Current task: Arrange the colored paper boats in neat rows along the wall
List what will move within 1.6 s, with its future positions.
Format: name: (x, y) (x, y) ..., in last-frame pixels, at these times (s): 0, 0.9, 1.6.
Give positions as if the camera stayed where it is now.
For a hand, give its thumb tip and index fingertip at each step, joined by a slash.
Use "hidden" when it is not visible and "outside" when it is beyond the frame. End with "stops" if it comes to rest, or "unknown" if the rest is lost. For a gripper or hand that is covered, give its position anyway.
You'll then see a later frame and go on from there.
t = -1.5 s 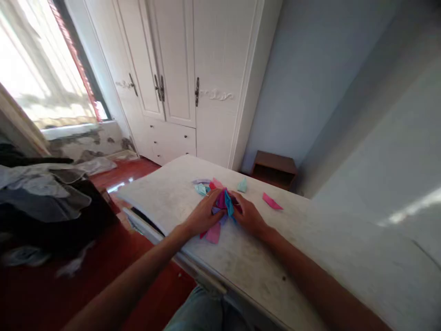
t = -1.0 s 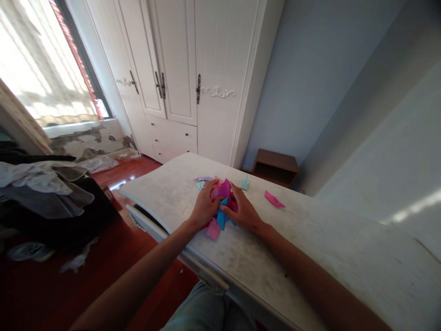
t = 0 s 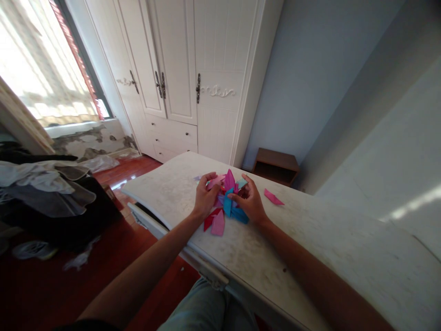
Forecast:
long blue paper boat: (227, 205) (231, 226) (231, 226)
large magenta paper boat: hidden (238, 197) (242, 205)
small magenta paper boat: (229, 180) (197, 175) hidden
left hand: (221, 181)/(216, 175) (205, 178)/(200, 177) (206, 190)/(207, 180)
right hand: (229, 195)/(241, 175) (244, 192)/(249, 194) (248, 194)/(248, 191)

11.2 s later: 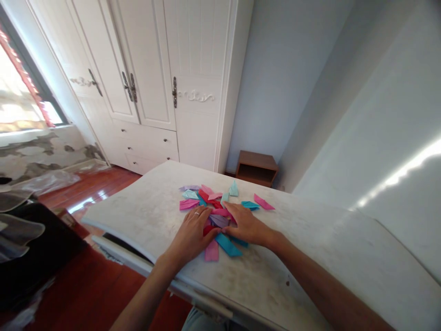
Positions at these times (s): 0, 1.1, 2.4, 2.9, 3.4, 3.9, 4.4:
yellow paper boat: hidden (243, 216) (280, 227) stops
pink paper boat: hidden (200, 217) (158, 203) (153, 201) stops
light green paper boat: (186, 227) (186, 227) (186, 227) (186, 227) (186, 227) (186, 227) (176, 202)
left hand: (218, 229)/(214, 210) (207, 217)/(206, 210) (152, 195)/(145, 193) (190, 206)/(187, 194) (193, 204)/(187, 193) (188, 216)/(181, 205) (171, 208)/(177, 201)
right hand: (223, 232)/(220, 204) (239, 204)/(232, 195) (259, 212)/(252, 204) (250, 216)/(243, 207) (246, 220)/(240, 213) (244, 223)/(238, 214) (243, 227)/(235, 219)

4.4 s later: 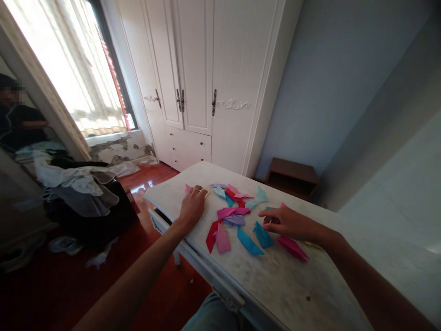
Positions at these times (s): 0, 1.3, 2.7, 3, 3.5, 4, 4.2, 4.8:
yellow paper boat: (314, 246) (314, 246) (314, 246) (314, 246) (314, 246) (314, 246) (302, 233) (295, 235)
small red paper boat: (239, 202) (245, 205) (247, 210) (242, 186) stops
teal paper boat: (229, 200) hidden (217, 192) stops
left hand: (202, 199)/(208, 193) (234, 203)/(231, 192) (214, 193)/(218, 190) (214, 192)/(219, 189) (216, 192)/(220, 191) (218, 192)/(223, 192) (219, 192)/(223, 193) (234, 218)/(236, 213)
right hand: (264, 227)/(257, 219) (251, 220)/(244, 216) (240, 205)/(237, 195) (243, 182)/(243, 179) (253, 189)/(253, 188) (301, 216)/(299, 213) (301, 234)/(299, 224) (302, 244)/(296, 227)

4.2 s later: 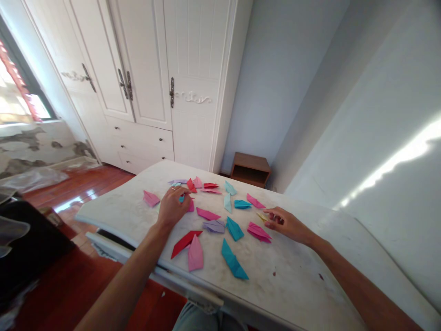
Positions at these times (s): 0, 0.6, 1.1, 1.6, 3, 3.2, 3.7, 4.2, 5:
yellow paper boat: (264, 218) (261, 221) (260, 219) (259, 219) (254, 218) stops
long red paper boat: (184, 242) (184, 242) (179, 232) (175, 219) (171, 218) stops
wide pink paper boat: (195, 254) (195, 254) (193, 234) (190, 230) stops
left hand: (186, 195)/(191, 195) (206, 221)/(208, 215) (189, 237)/(194, 219) (166, 225)/(174, 218) (254, 282)/(261, 297) (250, 276)/(257, 291) (255, 275)/(268, 290) (246, 260)/(256, 271) (238, 262)/(249, 276)
right hand: (265, 220)/(263, 211) (267, 229)/(261, 215) (264, 227)/(260, 216) (265, 227)/(260, 216) (265, 224)/(261, 214) (267, 221)/(263, 222) (266, 219)/(263, 222) (214, 199)/(206, 191) (199, 192)/(200, 188)

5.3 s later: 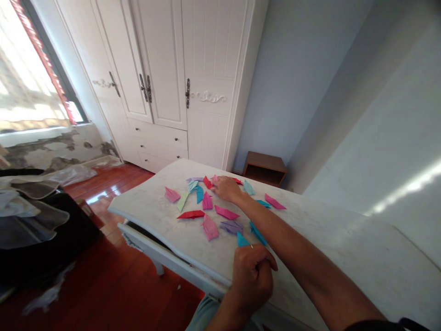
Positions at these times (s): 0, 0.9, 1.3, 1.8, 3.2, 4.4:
left hand: (263, 261)/(276, 276) (262, 259)/(276, 274) (334, 315)/(353, 328) (325, 294)/(347, 303) (320, 290)/(342, 300) (320, 292)/(342, 301)
right hand: (211, 189)/(213, 185) (292, 210)/(285, 207) (331, 216)/(323, 221) (314, 224)/(310, 231) (293, 245)/(286, 230) (294, 240)/(287, 237)

